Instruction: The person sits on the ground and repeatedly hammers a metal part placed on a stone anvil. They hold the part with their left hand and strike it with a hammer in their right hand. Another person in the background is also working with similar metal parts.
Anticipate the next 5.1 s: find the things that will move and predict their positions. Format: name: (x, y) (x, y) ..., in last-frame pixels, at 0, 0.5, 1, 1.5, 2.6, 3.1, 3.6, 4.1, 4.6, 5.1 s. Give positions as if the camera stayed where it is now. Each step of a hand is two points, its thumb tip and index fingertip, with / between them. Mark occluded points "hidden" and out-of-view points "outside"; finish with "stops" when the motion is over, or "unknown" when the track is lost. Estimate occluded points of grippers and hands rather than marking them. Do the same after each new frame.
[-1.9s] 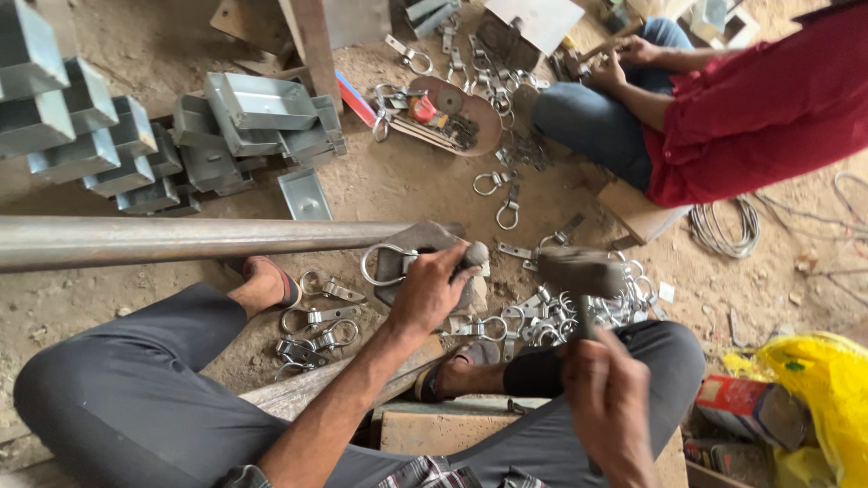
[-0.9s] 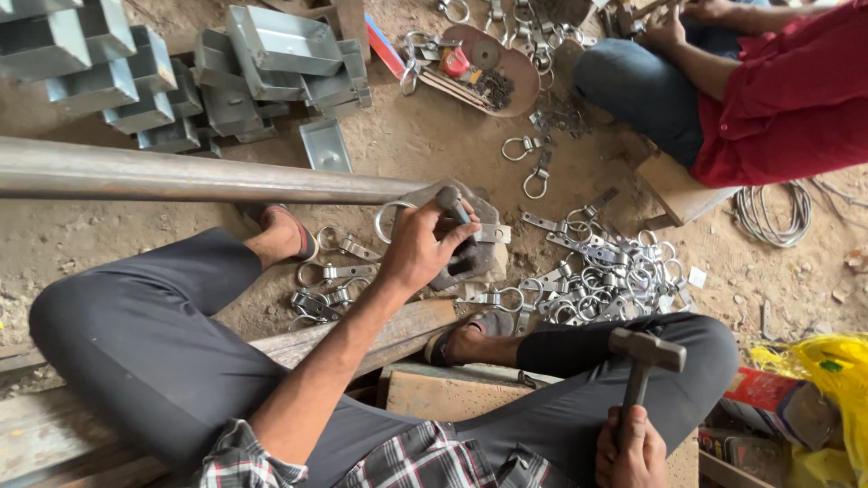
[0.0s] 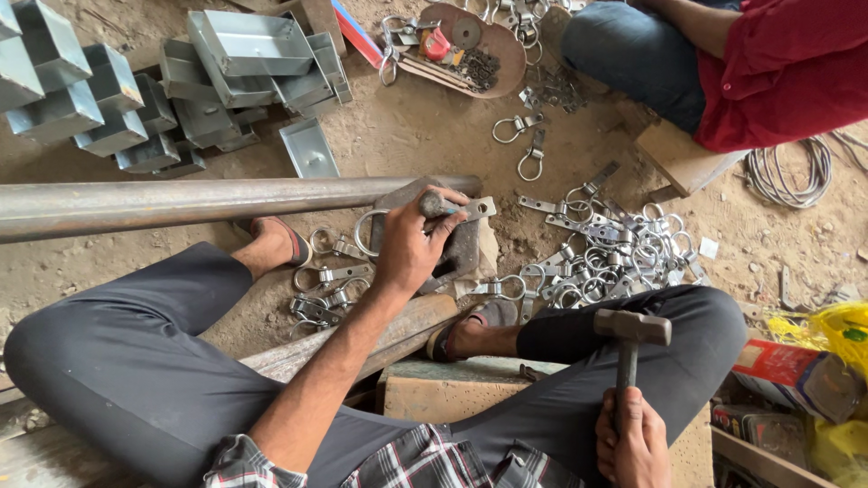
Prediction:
small sledge hammer: (628, 357) (628, 362) (623, 372) outside (634, 371) (612, 363) (809, 270) (591, 308) (621, 354) (619, 349)
steel punch: (441, 207) (457, 200) (468, 201) (472, 206) (421, 194) (444, 184) (457, 193) (443, 185) (436, 214) (443, 215)
left hand: (463, 214)/(460, 202) (479, 212)/(466, 186) (483, 218)/(478, 200) (485, 221)/(478, 203) (449, 203)/(444, 194) (458, 195)/(452, 193) (465, 201)/(458, 189) (461, 199)/(457, 190) (464, 214)/(462, 203) (467, 216)/(463, 205)
right hand: (636, 382)/(606, 405) (633, 389)/(605, 410) (630, 396)/(602, 418) (760, 460)/(678, 411) (641, 406)/(609, 424) (612, 402)/(594, 420) (709, 308)/(668, 304) (593, 354)/(577, 376) (622, 383)/(596, 405) (621, 375)/(598, 403)

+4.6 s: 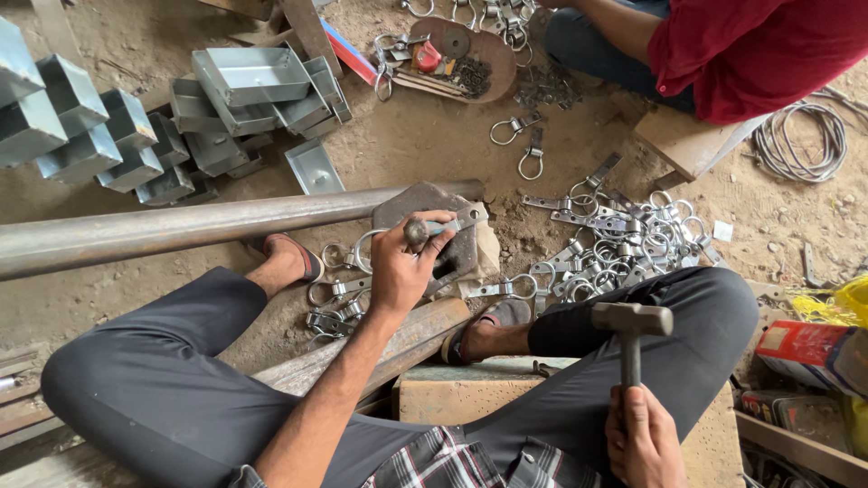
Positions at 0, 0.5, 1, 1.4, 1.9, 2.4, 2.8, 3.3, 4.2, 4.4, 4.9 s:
small sledge hammer: (631, 352) (627, 347) (622, 350) (596, 338) (855, 315) (593, 233) (511, 234) (812, 208) (653, 337) (645, 330) (643, 328)
steel punch: (427, 230) (435, 230) (431, 218) (452, 208) (462, 222) (463, 220) (461, 224) (461, 221) (410, 211) (422, 217) (434, 226)
left hand: (454, 228)/(452, 217) (458, 229)/(455, 218) (457, 220)/(453, 211) (471, 213)/(465, 203) (474, 228)/(464, 217) (477, 227)/(467, 223) (470, 222)/(467, 220) (472, 223)/(465, 216) (436, 216)/(434, 209) (448, 222)/(445, 214) (457, 226)/(453, 214)
right hand: (634, 382)/(610, 406) (631, 374)/(611, 404) (629, 376)/(610, 406) (594, 373)/(584, 396) (700, 295)/(657, 289) (601, 289)/(590, 308) (541, 280)/(542, 284) (660, 279)/(635, 283) (646, 370)/(622, 387) (642, 358)/(618, 381) (640, 355)/(619, 382)

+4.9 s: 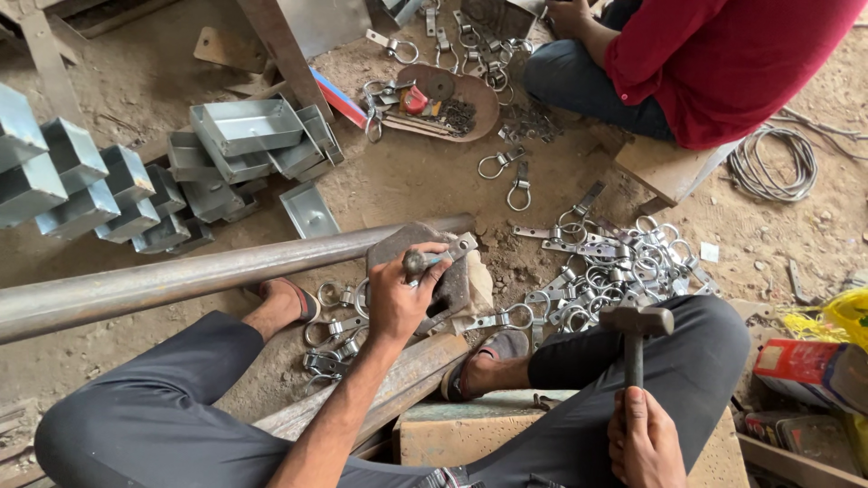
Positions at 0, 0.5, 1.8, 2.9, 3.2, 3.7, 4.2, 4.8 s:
small sledge hammer: (633, 354) (627, 353) (575, 341) (626, 361) (624, 357) (623, 355) (614, 357) (615, 354)
steel punch: (423, 262) (433, 259) (432, 249) (439, 433) hidden hidden hidden hidden
metal strap hinge with ring: (430, 266) (430, 266) (430, 266) (430, 266) (430, 266) (404, 260) (393, 256) (408, 263)
left hand: (445, 262)/(442, 249) (455, 263)/(453, 254) (455, 258)/(445, 245) (447, 453)/(445, 440) (421, 345)/(428, 330) (353, 285)/(351, 286) (345, 270)/(332, 251) (390, 290)/(380, 247)
right hand: (632, 382)/(614, 410) (628, 381)/(610, 410) (585, 398)/(560, 386) (636, 399)/(612, 416) (639, 394)/(613, 412) (637, 392)/(613, 412) (627, 391)/(607, 412) (628, 386)/(608, 410)

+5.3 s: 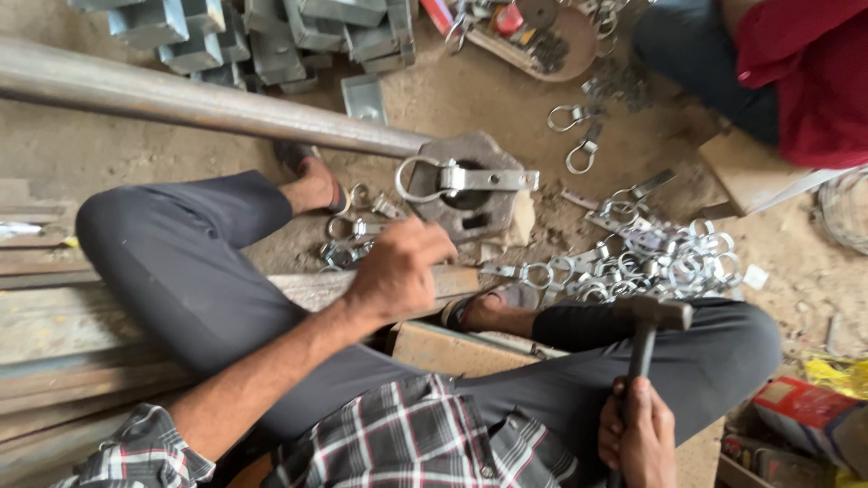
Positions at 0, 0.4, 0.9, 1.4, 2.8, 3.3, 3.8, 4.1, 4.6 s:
small sledge hammer: (643, 344) (644, 347) (653, 353) (652, 351) (648, 347) (649, 347) (624, 314) (726, 269) (599, 272)
steel punch: hidden hidden (462, 345) hidden (492, 143) (502, 166) (514, 169) (516, 184) (510, 177)
left hand: (420, 256)/(443, 263) (444, 374)/(443, 350) (443, 338)/(446, 350) (439, 377)/(442, 350) (513, 154)/(512, 148) (520, 172)/(515, 163) (528, 180)/(526, 157) (530, 193)/(529, 167) (529, 184)/(526, 166)
right hand: (644, 379)/(614, 394) (643, 378)/(614, 395) (650, 382)/(619, 401) (648, 381)/(617, 397) (650, 374)/(618, 395) (647, 373)/(620, 395) (614, 350)/(593, 367) (678, 334)/(687, 310) (596, 331)/(574, 345)

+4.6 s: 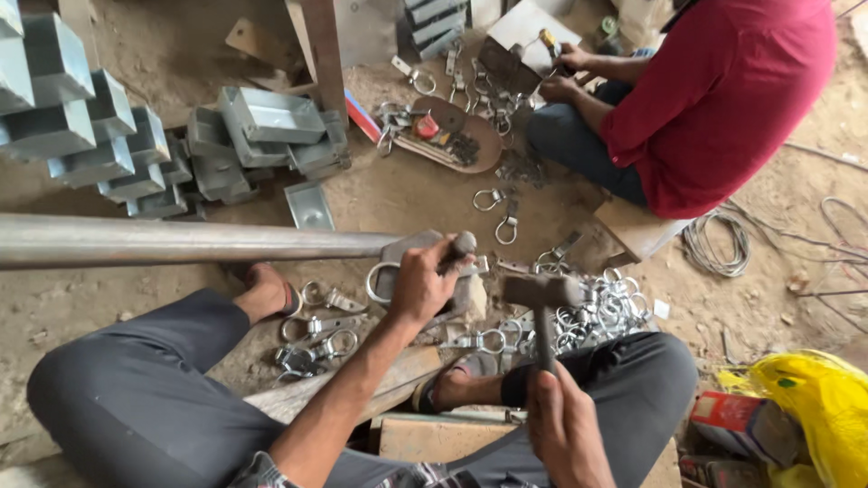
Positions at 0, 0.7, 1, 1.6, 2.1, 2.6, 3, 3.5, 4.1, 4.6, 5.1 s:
small sledge hammer: (544, 325) (605, 406) (606, 407) (611, 408) (609, 405) (608, 401) (607, 400) (559, 307) (777, 345) (585, 343) (609, 390)
steel punch: (456, 252) (436, 241) (440, 240) (446, 240) (447, 240) (459, 245) (462, 249) (473, 251) (478, 251) (463, 242) (431, 228)
left hand: (473, 257)/(468, 241) (454, 244)/(451, 238) (458, 246)/(456, 239) (469, 255)/(462, 245) (469, 253)/(463, 246) (474, 258)/(466, 244) (477, 260)/(467, 246) (483, 260)/(475, 241) (485, 261)/(480, 240) (475, 251)/(469, 245) (460, 239)/(455, 231)
right hand: (551, 379)/(535, 395) (612, 444)/(583, 454) (613, 446)/(582, 456) (616, 445)/(588, 460) (614, 439)/(588, 456) (612, 435)/(586, 453) (610, 433)/(587, 453) (556, 347)/(556, 362) (628, 303)/(626, 309) (588, 388)/(565, 401) (611, 427)/(580, 438)

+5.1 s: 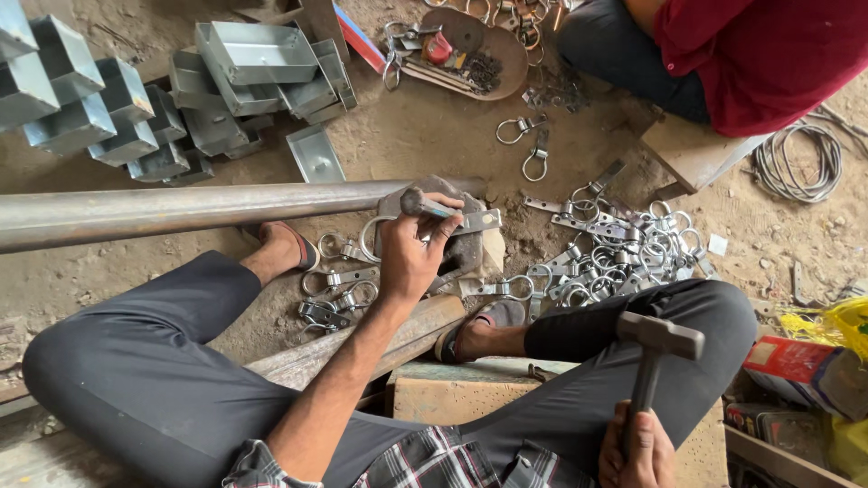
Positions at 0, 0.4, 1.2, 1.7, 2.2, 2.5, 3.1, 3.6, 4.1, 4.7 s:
small sledge hammer: (650, 369) (644, 366) (622, 359) (809, 296) (613, 314) (662, 371) (642, 362) (641, 362) (635, 359) (611, 236)
steel punch: (426, 206) (437, 211) (462, 210) (461, 218) (455, 212) (424, 204) (438, 210) (442, 211) (449, 217) (464, 218)
left hand: (461, 217)/(456, 206) (468, 219)/(463, 208) (480, 222)/(471, 211) (475, 225)/(467, 212) (475, 220)/(470, 214) (454, 212)/(449, 200) (470, 217)/(465, 207) (475, 218)/(467, 211) (476, 222)/(468, 215) (486, 225)/(475, 204)
right hand: (650, 411)/(615, 419) (649, 407)/(613, 418) (621, 401)/(595, 417) (669, 313)/(661, 303) (613, 365)/(589, 377) (660, 412)/(626, 420) (650, 404)/(616, 415) (648, 400)/(616, 415) (644, 393)/(613, 411) (600, 302)/(583, 312)

